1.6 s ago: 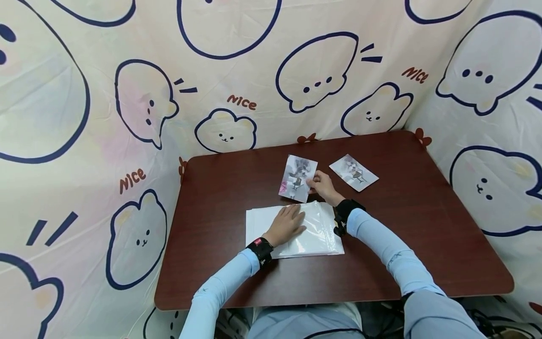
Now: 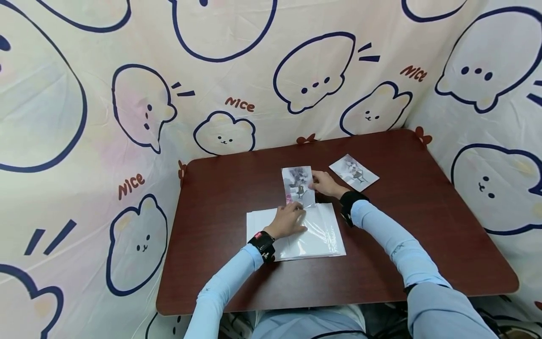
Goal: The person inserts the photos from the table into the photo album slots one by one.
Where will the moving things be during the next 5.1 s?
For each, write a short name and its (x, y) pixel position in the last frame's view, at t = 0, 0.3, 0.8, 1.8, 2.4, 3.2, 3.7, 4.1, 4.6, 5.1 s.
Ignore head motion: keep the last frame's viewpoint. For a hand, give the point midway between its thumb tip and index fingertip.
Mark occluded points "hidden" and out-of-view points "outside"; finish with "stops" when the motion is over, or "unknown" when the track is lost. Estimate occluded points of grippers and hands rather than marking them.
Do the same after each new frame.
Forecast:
photo print with pink corner: (298, 187) (296, 188) (294, 188) (298, 185) (303, 199) (304, 223) (304, 222) hidden hidden hidden
left hand: (315, 221) (312, 210) (309, 206) (309, 204) (319, 234) (317, 249) (315, 239) (276, 200) (267, 208) (273, 208)
right hand: (315, 181) (312, 181) (309, 179) (311, 177) (313, 180) (313, 204) (314, 199) (291, 215) (288, 226) (365, 173)

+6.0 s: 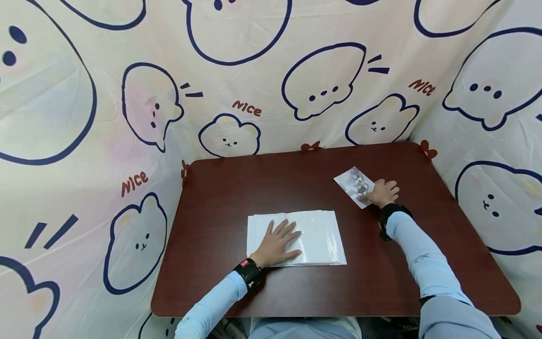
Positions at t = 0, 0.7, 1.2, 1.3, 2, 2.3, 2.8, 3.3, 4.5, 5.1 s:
pale gray photo print: (357, 186) (334, 178) (315, 203) (312, 201) (302, 187) (297, 186) (299, 185) (304, 191) (303, 198) (306, 215)
left hand: (309, 241) (303, 208) (310, 207) (308, 207) (300, 205) (317, 227) (318, 229) (318, 228) (317, 228) (321, 249)
right hand: (378, 192) (350, 174) (320, 190) (320, 186) (323, 189) (317, 187) (318, 187) (324, 192) (319, 188) (315, 198)

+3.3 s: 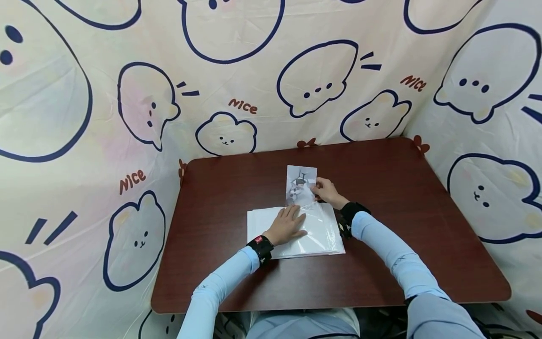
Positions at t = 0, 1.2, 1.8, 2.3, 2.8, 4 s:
pale gray photo print: (301, 186) (300, 194) (303, 210) (305, 222) (307, 227) hidden
left hand: (315, 223) (314, 223) (318, 243) (318, 243) (298, 228) unknown
right hand: (320, 188) (316, 184) (311, 194) (315, 205) (319, 206) unknown

